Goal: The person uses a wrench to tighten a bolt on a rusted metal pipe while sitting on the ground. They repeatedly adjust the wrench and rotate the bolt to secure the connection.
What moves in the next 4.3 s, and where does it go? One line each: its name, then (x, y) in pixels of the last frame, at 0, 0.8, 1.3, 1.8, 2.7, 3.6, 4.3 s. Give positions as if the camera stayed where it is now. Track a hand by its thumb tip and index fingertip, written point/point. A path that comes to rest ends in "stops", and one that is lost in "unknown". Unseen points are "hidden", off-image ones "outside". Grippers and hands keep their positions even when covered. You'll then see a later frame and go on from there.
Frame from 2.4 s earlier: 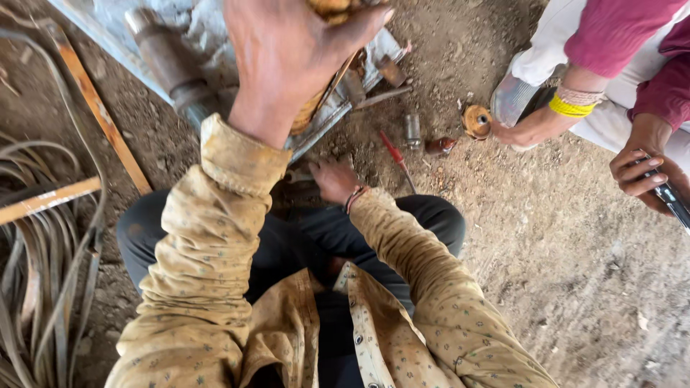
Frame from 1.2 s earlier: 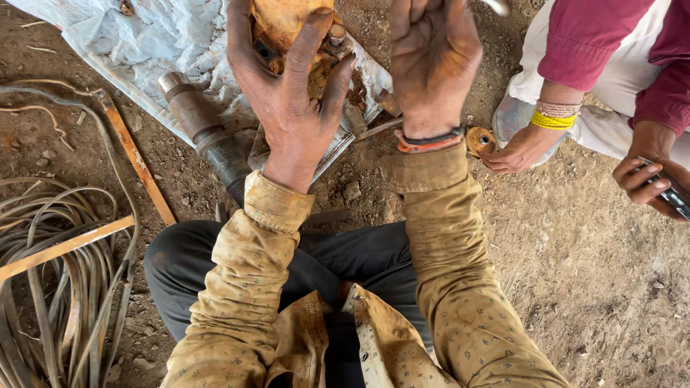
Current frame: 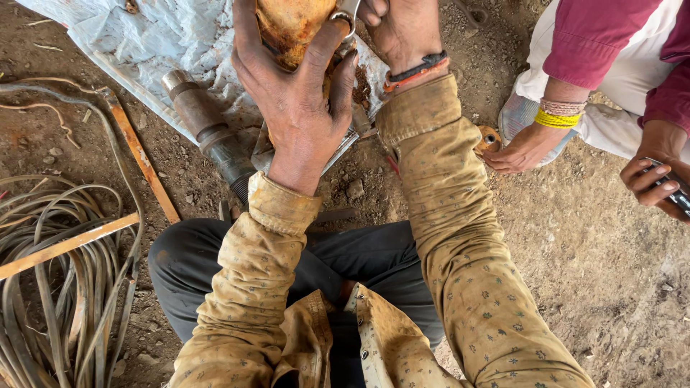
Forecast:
silver combination wrench: (349, 9) (358, 19) (363, 26) (444, 43) (440, 5) outside (476, 22)
rusted orange metal pipe: (293, 32) (291, 35) (297, 36) (294, 40) (284, 61) (289, 59) (290, 65)
left hand: (351, 56)/(336, 27) (343, 59)/(336, 28) (343, 60)/(339, 19) (339, 61)/(330, 20) (354, 60)/(311, 20) (356, 52)/(341, 21) (358, 54)/(272, 19)

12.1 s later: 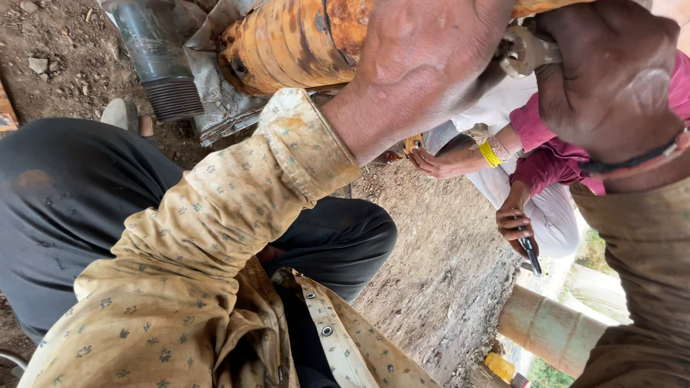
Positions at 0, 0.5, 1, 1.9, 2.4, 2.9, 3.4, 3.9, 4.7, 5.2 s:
silver combination wrench: (530, 51) (511, 30) (511, 61) (507, 52) (512, 76) (514, 22) (513, 70) (522, 79) (498, 29) (482, 17)
rusted orange metal pipe: hidden hidden (398, 21) (406, 13) (422, 9) (418, 8) (415, 7) (432, 2) outside outside
metal bolt: hidden hidden (492, 30) (496, 37) (498, 40) (495, 35) (492, 30) (501, 39) (468, 13) (458, 9)
right hand: (554, 51)/(557, 40) (528, 49)/(534, 29) (536, 56)/(530, 22) (524, 48)/(527, 20) (528, 70)/(529, 36) (513, 49)/(533, 46) (536, 45)/(525, 11) (523, 77)/(526, 30) (507, 54)/(515, 18) (469, 40)/outside

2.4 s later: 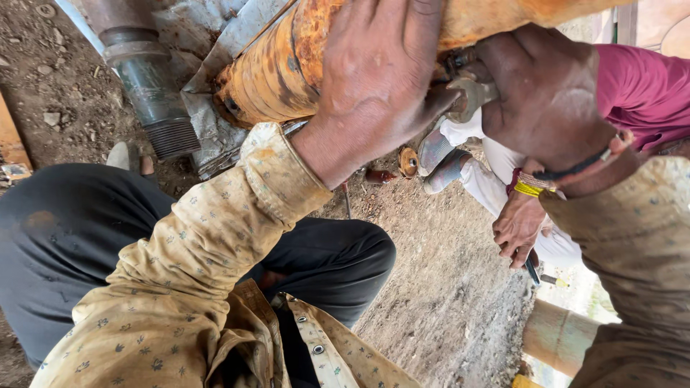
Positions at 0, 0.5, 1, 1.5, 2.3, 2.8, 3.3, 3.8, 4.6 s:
silver combination wrench: (474, 93) (469, 46) (474, 87) (484, 94) (457, 53) (442, 44) (440, 38) (443, 47) (489, 81)
rusted orange metal pipe: (377, 43) (375, 42) (372, 41) (386, 37) (399, 25) (398, 17) (398, 19) (401, 26) (393, 26)
metal bolt: (457, 63) (453, 58) (450, 54) (460, 62) (427, 41) (419, 39) (420, 38) (427, 36) (435, 49)
right hand: (488, 86)/(483, 57) (472, 69)/(490, 65) (493, 63)/(474, 36) (485, 93)/(480, 52) (468, 73)/(473, 42) (433, 64)/(445, 19) (431, 62)/(445, 20) (431, 66)/(454, 52) (474, 77)/(484, 67)

